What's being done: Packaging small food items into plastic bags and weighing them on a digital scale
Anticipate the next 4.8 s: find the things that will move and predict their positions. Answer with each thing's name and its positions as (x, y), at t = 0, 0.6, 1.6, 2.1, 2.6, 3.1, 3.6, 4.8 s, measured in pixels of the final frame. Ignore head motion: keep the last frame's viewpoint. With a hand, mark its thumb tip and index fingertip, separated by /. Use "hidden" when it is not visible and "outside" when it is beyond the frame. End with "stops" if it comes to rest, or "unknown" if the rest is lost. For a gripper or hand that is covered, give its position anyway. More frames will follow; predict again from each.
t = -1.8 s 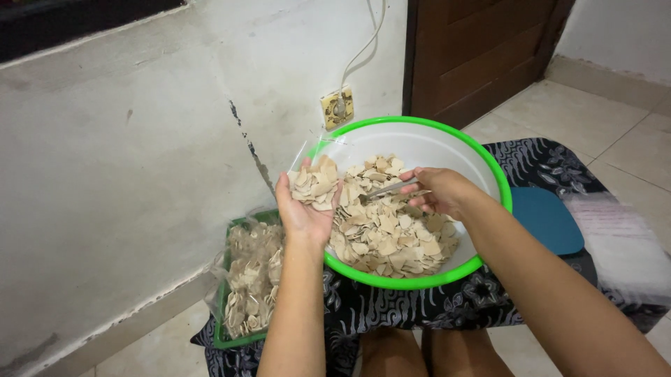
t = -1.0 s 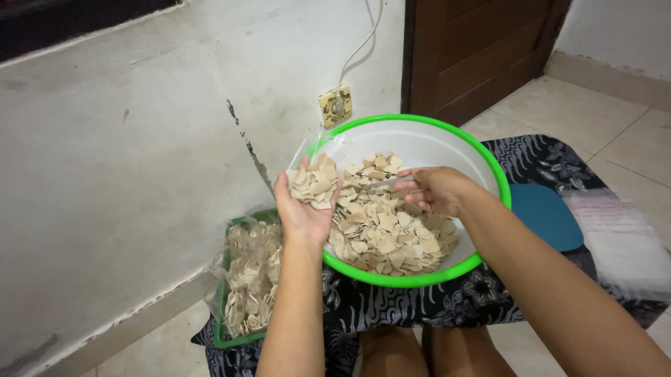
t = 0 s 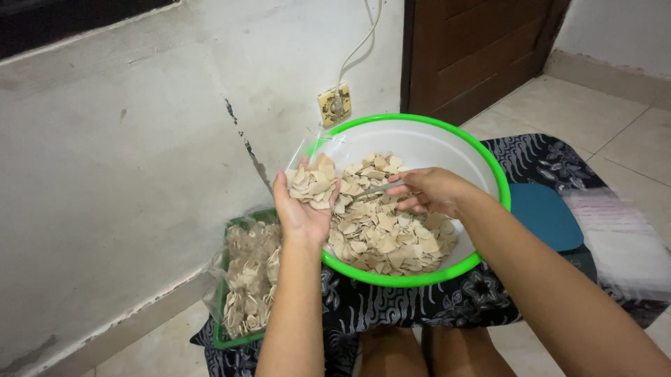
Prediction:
metal spoon: (377, 190) (379, 186) (402, 135) (378, 146) (399, 134) (386, 181) (396, 175) (387, 175)
clear plastic bag filled with crackers: (313, 177) (315, 175) (320, 179) (330, 175) (301, 177) (300, 178) (306, 178) (307, 176)
left hand: (278, 172)/(304, 157) (278, 171)/(304, 157) (284, 170)/(310, 161) (293, 166)/(322, 160) (260, 180)/(290, 161) (259, 179)/(289, 156) (267, 177)/(292, 159) (269, 176)/(295, 157)
right hand: (404, 177)/(390, 180) (405, 180)/(389, 179) (456, 132)/(437, 134) (433, 134)/(416, 139) (456, 128)/(437, 129) (405, 153)/(399, 163) (407, 150)/(405, 158) (406, 159)/(396, 162)

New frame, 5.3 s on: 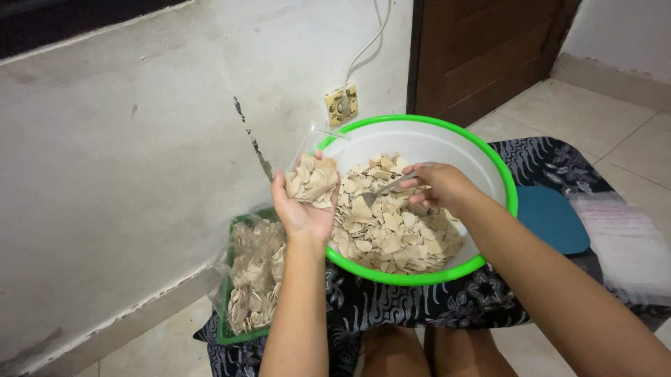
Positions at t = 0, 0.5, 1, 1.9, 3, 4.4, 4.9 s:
metal spoon: (394, 183) (396, 173) (413, 98) hidden hidden hidden hidden
clear plastic bag filled with crackers: (313, 175) (313, 176) (316, 176) (314, 172) (483, 157) (534, 215) (535, 216)
left hand: (278, 173)/(302, 155) (277, 175)/(301, 156) (280, 172)/(305, 154) (298, 166)/(308, 156) (307, 169)/(322, 162) (305, 172)/(319, 166) (305, 173)/(318, 166)
right hand: (418, 168)/(405, 172) (435, 151)/(420, 159) (460, 84)/(444, 86) (363, 115)/(354, 113) (497, 131)/(509, 130) (552, 233)/(555, 217) (561, 241)/(563, 228)

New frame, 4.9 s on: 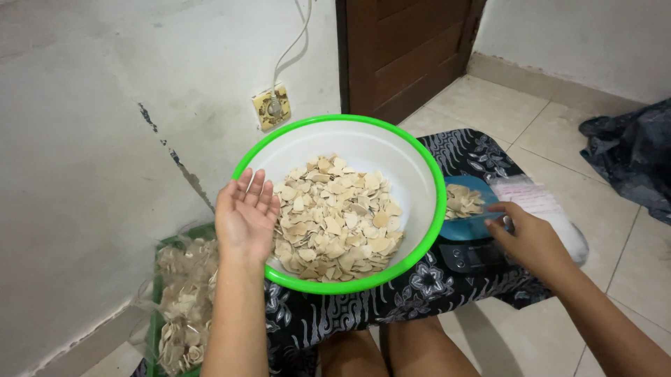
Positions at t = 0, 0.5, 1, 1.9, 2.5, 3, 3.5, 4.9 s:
metal spoon: hidden hidden hidden (545, 247) (503, 201) (500, 142) (355, 189) (355, 209)
clear plastic bag filled with crackers: (464, 202) (464, 202) (464, 202) (464, 202) (463, 205) (473, 167) (294, 222) (211, 350)
left hand: (234, 183)/(249, 174) (234, 183)/(249, 174) (234, 183)/(249, 174) (236, 182)/(251, 174) (223, 168)/(240, 162) (167, 191)/(190, 182) (281, 265)/(283, 196) (221, 363)/(226, 338)
right hand: (488, 224)/(489, 211) (491, 226)/(494, 212) (497, 226)/(500, 212) (502, 220)/(499, 209) (480, 207)/(486, 208) (478, 148)/(481, 148) (324, 221)/(322, 219) (330, 206)/(328, 214)

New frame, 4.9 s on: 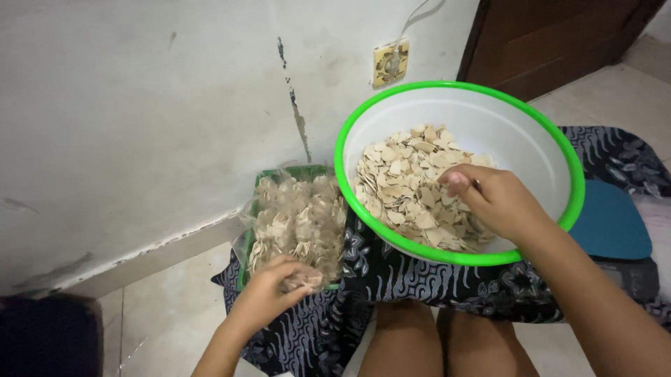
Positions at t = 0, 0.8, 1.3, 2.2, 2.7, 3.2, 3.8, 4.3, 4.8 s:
metal spoon: (477, 185) hidden hidden hidden outside outside outside (622, 188) (498, 193)
clear plastic bag filled with crackers: (301, 278) (312, 271) (318, 267) hidden hidden hidden hidden hidden hidden
empty clear plastic bag: hidden hidden hidden hidden hidden outside outside (505, 119) (452, 165)
left hand: (306, 292)/(313, 273) (314, 279)/(314, 272) (319, 245)/(312, 242) (428, 175)/(420, 173) (426, 178)/(417, 181) (429, 180)/(422, 185) (437, 179)/(428, 188) (453, 150)/(459, 150) (423, 161)/(429, 145)
right hand: (452, 175)/(440, 184) (448, 185)/(437, 192) (449, 183)/(445, 190) outside outside (658, 269)/(665, 254) outside (531, 162)/(532, 149) (521, 158)/(490, 154)

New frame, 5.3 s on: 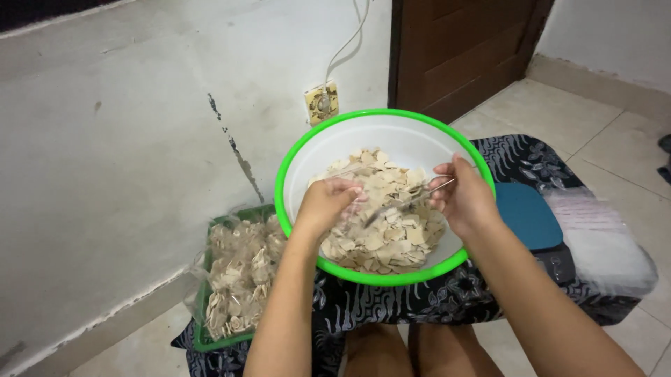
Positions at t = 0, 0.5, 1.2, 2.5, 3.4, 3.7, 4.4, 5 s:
metal spoon: (409, 198) (417, 173) (423, 170) (390, 188) (389, 197) (390, 197) (380, 183) (376, 165)
empty clear plastic bag: (369, 199) (367, 215) (370, 207) (382, 200) (383, 209) (383, 210) (367, 193) (351, 165)
left hand: (357, 193)/(361, 186) (367, 208)/(369, 202) (369, 195)/(370, 193) (379, 182)/(387, 175) (363, 179)/(381, 176) (362, 175)/(378, 176) (348, 166)/(355, 159) (308, 153)/(340, 155)
right hand: (458, 157)/(437, 171) (494, 149)/(451, 160) (500, 151)/(457, 158) (415, 125)/(390, 149) (383, 156)/(378, 177) (386, 158)/(378, 170) (391, 149)/(386, 168) (424, 124)/(389, 142)

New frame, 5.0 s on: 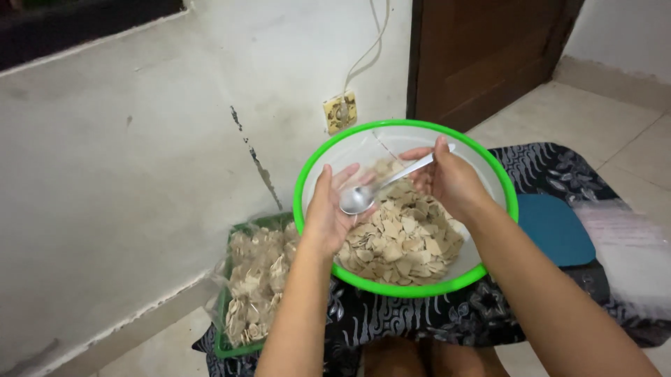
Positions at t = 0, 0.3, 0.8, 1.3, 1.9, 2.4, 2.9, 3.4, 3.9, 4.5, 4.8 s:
metal spoon: (394, 178) (392, 171) (388, 179) (393, 179) (390, 176) (391, 181) (391, 177) (389, 172) (388, 172) (422, 157) (421, 165)
empty clear plastic bag: (369, 178) (366, 181) (362, 177) (364, 185) (365, 186) (364, 186) (364, 186) (362, 186) (361, 186) (359, 188) (356, 186)
left hand: (326, 167)/(358, 168) (325, 169)/(360, 173) (311, 166)/(351, 172) (322, 171)/(356, 180) (326, 172)/(356, 181) (328, 174)/(358, 183) (326, 172)/(354, 183) (327, 172)/(352, 184) (327, 173)/(349, 184) (323, 173)/(351, 181) (319, 174)/(348, 181)
right hand: (443, 138)/(407, 156) (441, 139)/(421, 149) (435, 142)/(415, 156) (443, 139)/(417, 155) (441, 139)/(415, 154) (438, 140)/(414, 157) (441, 138)/(417, 152) (439, 140)/(413, 153) (438, 140)/(414, 152) (477, 131)/(448, 142) (439, 144)/(430, 154)

